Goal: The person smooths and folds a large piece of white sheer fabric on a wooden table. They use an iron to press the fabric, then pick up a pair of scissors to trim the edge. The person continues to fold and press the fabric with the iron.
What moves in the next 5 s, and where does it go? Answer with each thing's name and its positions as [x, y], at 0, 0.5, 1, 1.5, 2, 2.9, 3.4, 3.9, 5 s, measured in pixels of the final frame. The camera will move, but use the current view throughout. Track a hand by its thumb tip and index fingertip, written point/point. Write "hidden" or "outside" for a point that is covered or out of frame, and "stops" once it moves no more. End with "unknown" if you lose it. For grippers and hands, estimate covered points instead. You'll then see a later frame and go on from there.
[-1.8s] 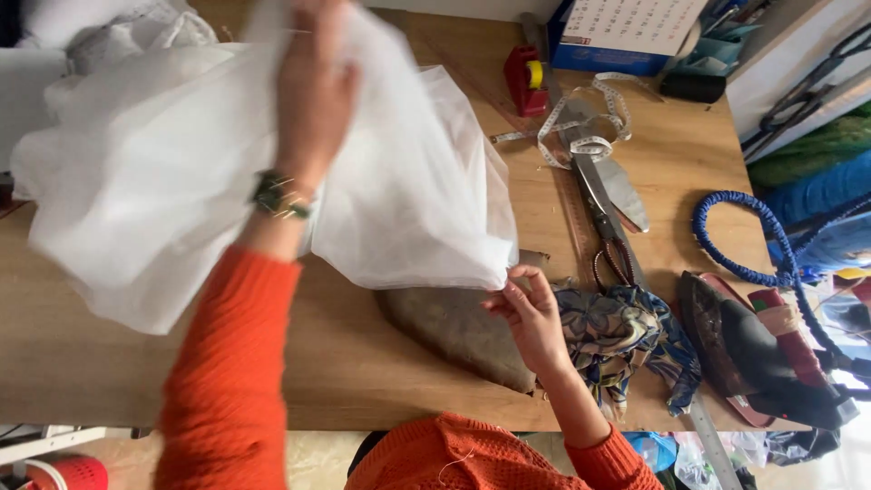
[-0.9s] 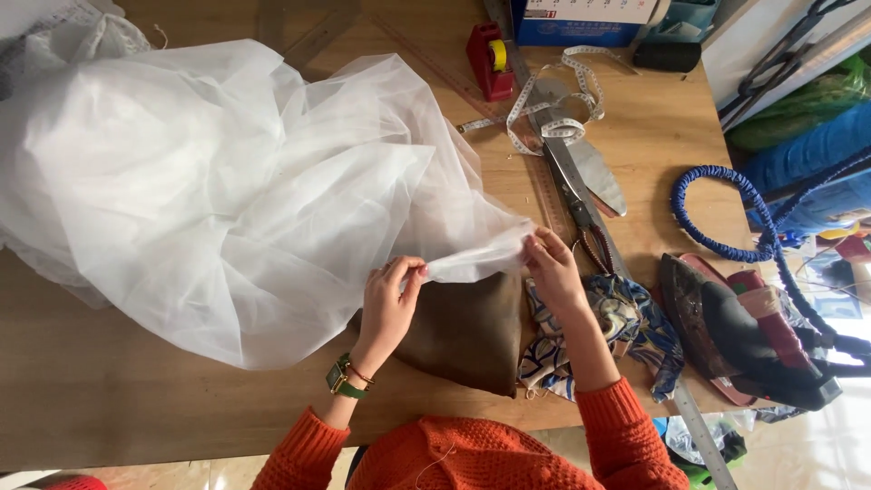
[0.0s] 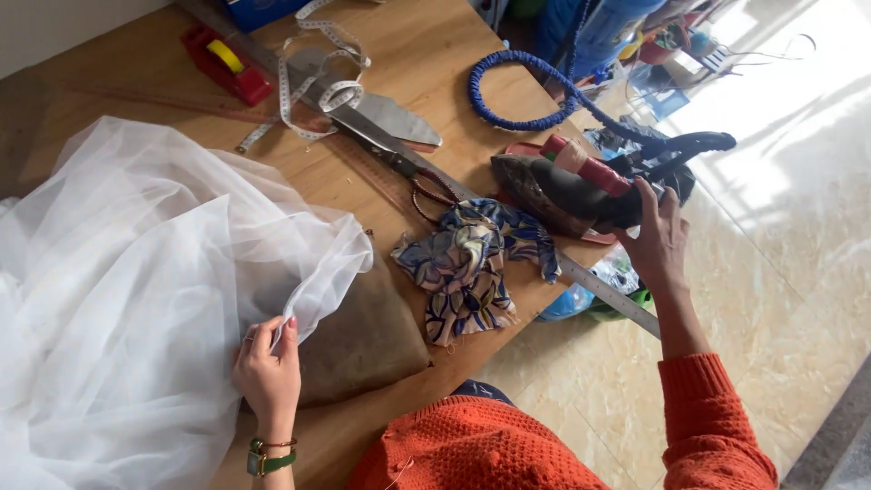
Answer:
white sheer fabric: [136, 306] [18, 384] outside outside [45, 362] [54, 360] [61, 354] [67, 351] [59, 356]
left hand: [290, 323]/[285, 324] [284, 332]/[284, 326] [226, 351]/[225, 349] [129, 320]/[137, 315] [273, 389]/[275, 375] [386, 337]/[354, 303] [378, 329]/[357, 305] [368, 333]/[350, 313] [367, 315]/[354, 310]
right hand: [612, 230]/[639, 181] [317, 289]/[304, 267] [335, 244]/[322, 242] [295, 170]/[289, 168] [393, 290]/[376, 290] [388, 312]/[366, 290] [374, 282]/[380, 282] [386, 283]/[384, 273] [375, 296]/[376, 294]

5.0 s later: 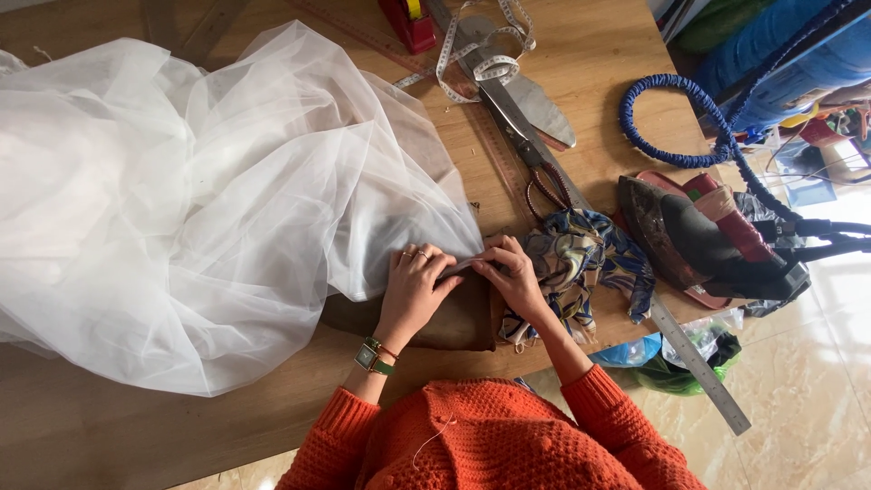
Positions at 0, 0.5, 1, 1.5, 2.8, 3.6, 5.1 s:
left hand: [460, 277]/[450, 268] [459, 314]/[450, 283] [483, 333]/[465, 286] [485, 333]/[469, 287] [461, 333]/[442, 286] [485, 333]/[468, 283] [483, 347]/[468, 293]
right hand: [473, 263]/[473, 261] [490, 301]/[477, 275] [459, 218]/[465, 205] [495, 197]/[493, 186] [465, 312]/[455, 277] [500, 276]/[492, 250] [486, 315]/[481, 276]

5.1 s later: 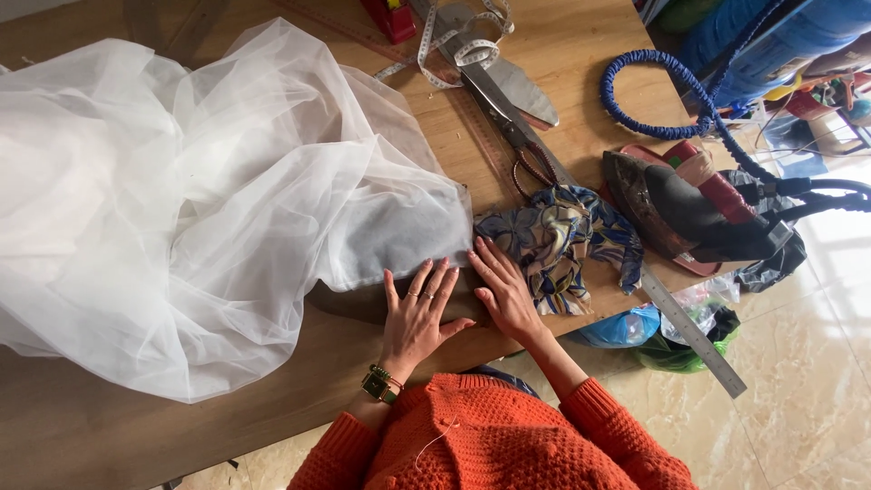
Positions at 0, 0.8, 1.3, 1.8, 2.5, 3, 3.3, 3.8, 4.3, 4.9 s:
blue and beige patterned cloth: [561, 242] [553, 249] [588, 240] [565, 247] stops
left hand: [475, 320]/[457, 267] [483, 313]/[458, 260] [469, 278]/[456, 263] [459, 262]/[455, 264] [458, 263]/[455, 263] [463, 267]/[457, 262] [458, 254]/[453, 254] stops
right hand: [476, 288]/[469, 251] [568, 250]/[568, 256] [661, 222]/[674, 205] [535, 267]/[524, 248] [468, 258]/[468, 262] [472, 256]/[471, 265] [479, 252]/[478, 237] [462, 257]/[463, 247] [464, 246]/[464, 249] [465, 246]/[463, 251]

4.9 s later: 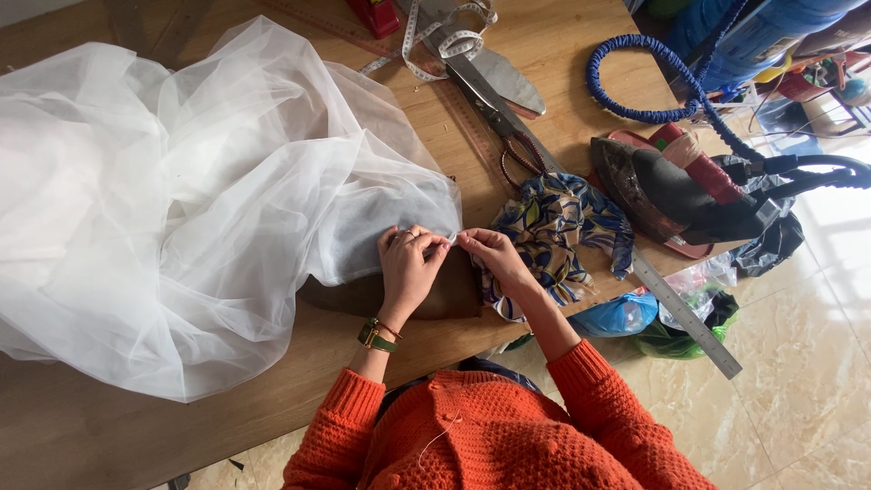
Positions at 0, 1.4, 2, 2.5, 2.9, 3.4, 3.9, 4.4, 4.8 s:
white sheer fabric: [204, 207] [224, 200] stops
left hand: [449, 246]/[444, 244] [466, 250]/[454, 244] [463, 253]/[455, 250] [461, 252]/[451, 256] [463, 252]/[451, 251] [466, 253]/[456, 259] [459, 246]/[460, 258] [453, 245]/[457, 265] [452, 242]/[455, 265]
right hand: [454, 234]/[452, 240] [471, 249]/[464, 249] [470, 245]/[464, 247] [468, 245]/[462, 249] [469, 243]/[464, 251] [468, 245]/[462, 255] [468, 247]/[463, 256] [463, 248]/[457, 259] [461, 250]/[451, 253]

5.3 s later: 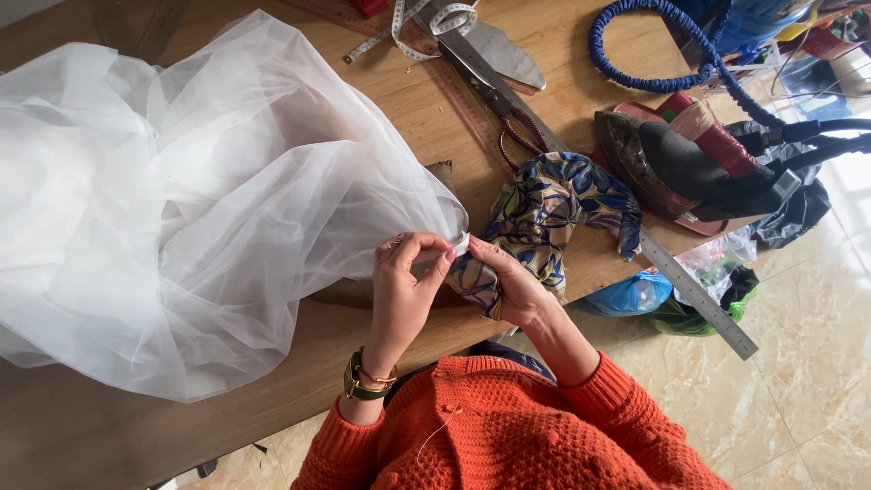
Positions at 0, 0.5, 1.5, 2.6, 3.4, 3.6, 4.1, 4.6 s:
white sheer fabric: [204, 207] [205, 208] [190, 219] [161, 227] [189, 218] [210, 218] [346, 167] [346, 164]
left hand: [455, 251]/[446, 252] [450, 253]/[453, 251] [343, 287]/[350, 277] [439, 301]/[412, 256] [444, 297]/[423, 256] stops
right hand: [468, 243]/[454, 236] [466, 246]/[453, 235] [472, 271]/[462, 268] [443, 218]/[436, 195] [467, 295]/[458, 263] [553, 230]/[558, 200] [677, 137]/[695, 123] [755, 206]/[791, 162]

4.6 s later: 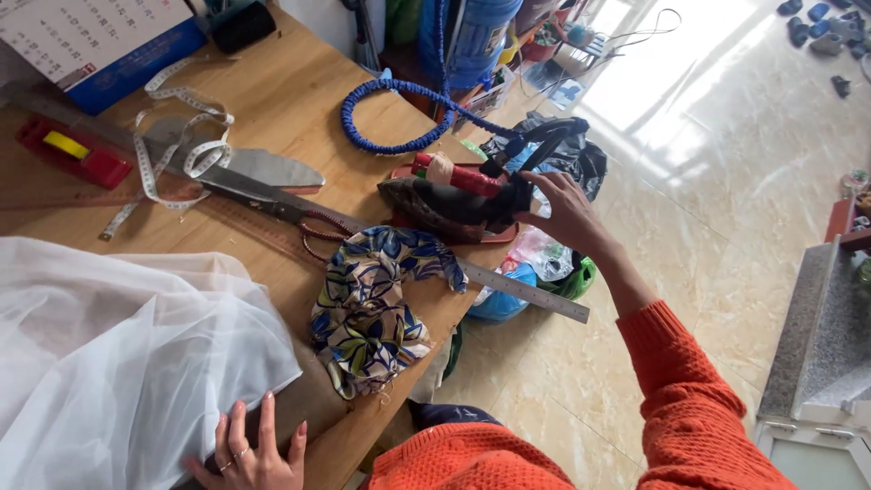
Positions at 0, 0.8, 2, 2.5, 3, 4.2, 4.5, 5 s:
white sheer fabric: [122, 361] outside outside outside outside outside outside outside
black steam iron with red handle: [456, 196] [472, 202] [382, 404] [370, 407] [368, 409] [472, 307] [466, 228] [463, 200]
left hand: [303, 423]/[267, 398] [304, 432]/[267, 406] [304, 419]/[282, 382] [301, 423]/[280, 382] [293, 428]/[269, 387] [292, 415]/[270, 382] [313, 402]/[293, 370] [299, 403]/[286, 387]
right hand: [517, 215]/[520, 173] [434, 191]/[452, 174] [360, 395]/[382, 367] [345, 403]/[370, 372] [336, 402]/[365, 376] [444, 267]/[460, 268] [433, 191]/[459, 195] [423, 163]/[451, 167]

